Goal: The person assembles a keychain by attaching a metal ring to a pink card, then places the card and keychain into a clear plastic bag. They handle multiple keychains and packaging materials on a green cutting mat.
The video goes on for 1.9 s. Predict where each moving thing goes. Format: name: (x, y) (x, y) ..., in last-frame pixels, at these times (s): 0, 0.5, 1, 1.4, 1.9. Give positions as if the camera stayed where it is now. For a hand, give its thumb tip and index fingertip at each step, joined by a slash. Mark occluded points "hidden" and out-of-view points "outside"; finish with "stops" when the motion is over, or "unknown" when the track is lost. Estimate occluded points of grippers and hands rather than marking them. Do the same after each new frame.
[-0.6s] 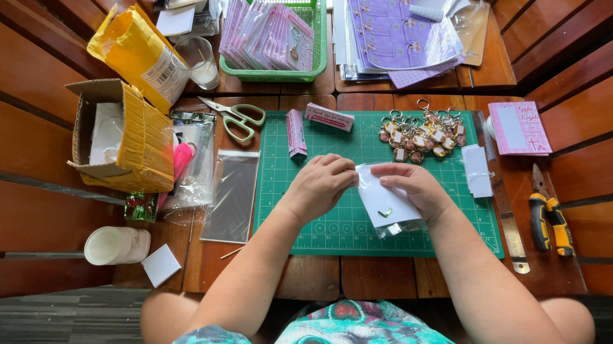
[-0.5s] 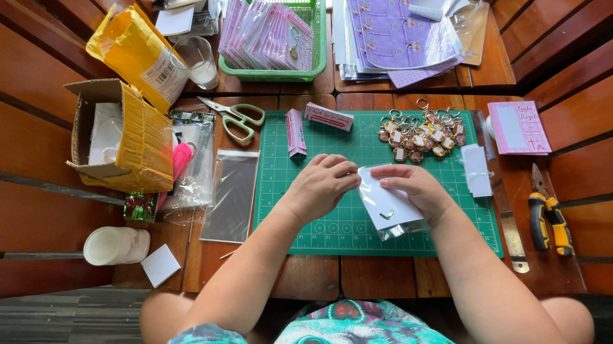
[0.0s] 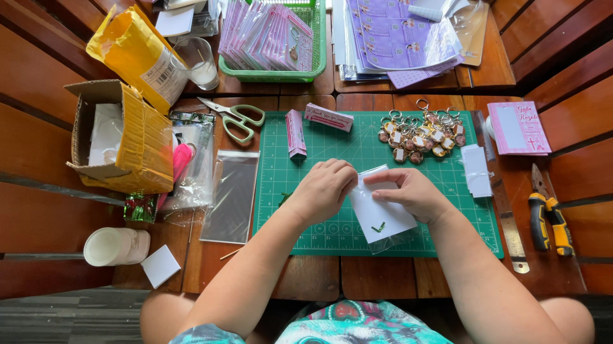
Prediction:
white-backed card in clear plastic bag: (380, 205) (374, 196) (360, 190) (362, 187) (359, 198)
left hand: (352, 184)/(347, 186) (345, 168)/(343, 164) (364, 180)/(354, 172) (353, 168)/(351, 169) (363, 179)/(351, 166)
right hand: (373, 200)/(367, 181) (373, 187)/(372, 167) (374, 178)/(397, 147) (377, 177)/(390, 156) (372, 177)/(378, 173)

